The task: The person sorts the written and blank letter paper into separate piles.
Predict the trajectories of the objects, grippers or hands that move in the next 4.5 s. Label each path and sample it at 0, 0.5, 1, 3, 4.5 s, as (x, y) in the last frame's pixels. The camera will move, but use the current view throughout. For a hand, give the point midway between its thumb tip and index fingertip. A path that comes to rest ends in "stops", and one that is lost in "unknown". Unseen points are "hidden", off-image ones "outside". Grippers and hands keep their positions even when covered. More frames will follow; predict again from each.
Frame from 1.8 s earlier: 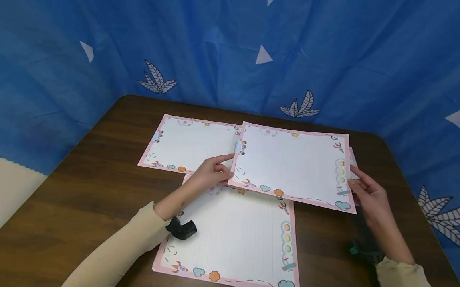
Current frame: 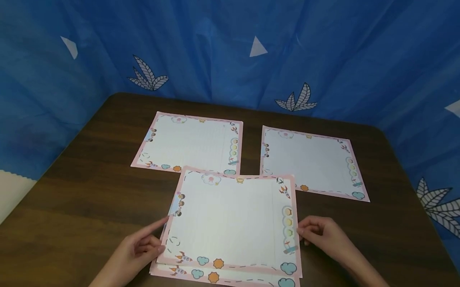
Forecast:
pink-bordered letter paper sheet: (231, 220) (228, 229) stops
left hand: (163, 235) (158, 244) (158, 245) (256, 144) (265, 151)
right hand: (297, 234) (295, 245) (296, 246) (375, 171) (366, 167)

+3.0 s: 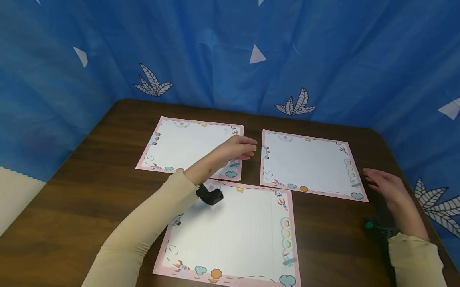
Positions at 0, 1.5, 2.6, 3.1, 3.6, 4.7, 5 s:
left hand: (256, 146) (265, 152) (266, 151) (263, 152) (264, 151) (259, 152) (258, 149)
right hand: (372, 171) (364, 167) (362, 168) (366, 169) (364, 170) (361, 166) (364, 164)

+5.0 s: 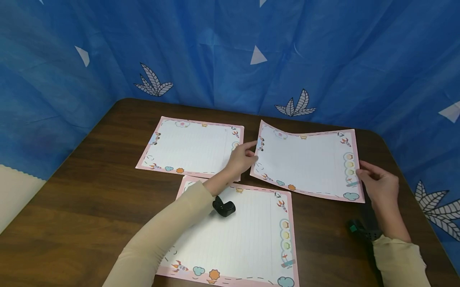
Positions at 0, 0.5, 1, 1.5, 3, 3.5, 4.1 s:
pink-bordered letter paper sheet: (305, 163) (297, 156) (278, 160) (249, 178) (229, 229) stops
left hand: (258, 149) (243, 146) (217, 154) (185, 184) (169, 219) stops
right hand: (365, 166) (361, 163) (343, 175) (314, 195) (295, 245) stops

